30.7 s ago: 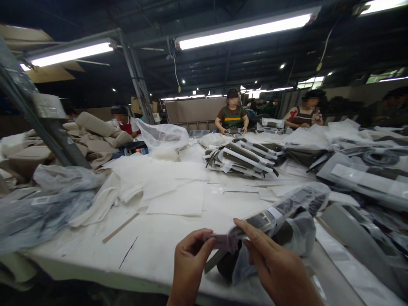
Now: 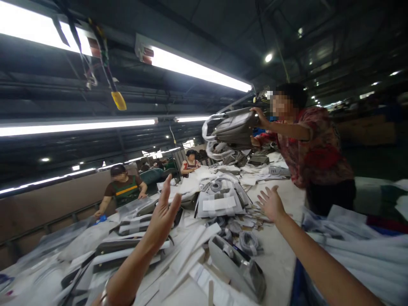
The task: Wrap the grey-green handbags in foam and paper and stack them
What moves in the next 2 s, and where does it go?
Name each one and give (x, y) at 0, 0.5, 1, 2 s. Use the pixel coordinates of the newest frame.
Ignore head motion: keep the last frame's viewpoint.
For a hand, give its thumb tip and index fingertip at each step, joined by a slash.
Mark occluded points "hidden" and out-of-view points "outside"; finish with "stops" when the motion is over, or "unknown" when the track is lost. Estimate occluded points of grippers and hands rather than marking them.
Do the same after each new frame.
grey-green handbag with gold clasp: (235, 128) (107, 241) (180, 257) outside
left hand: (182, 195)/(172, 177) (96, 289)/(101, 269) outside unknown
right hand: (279, 185)/(267, 186) (124, 233)/(104, 241) outside/(154, 297) outside

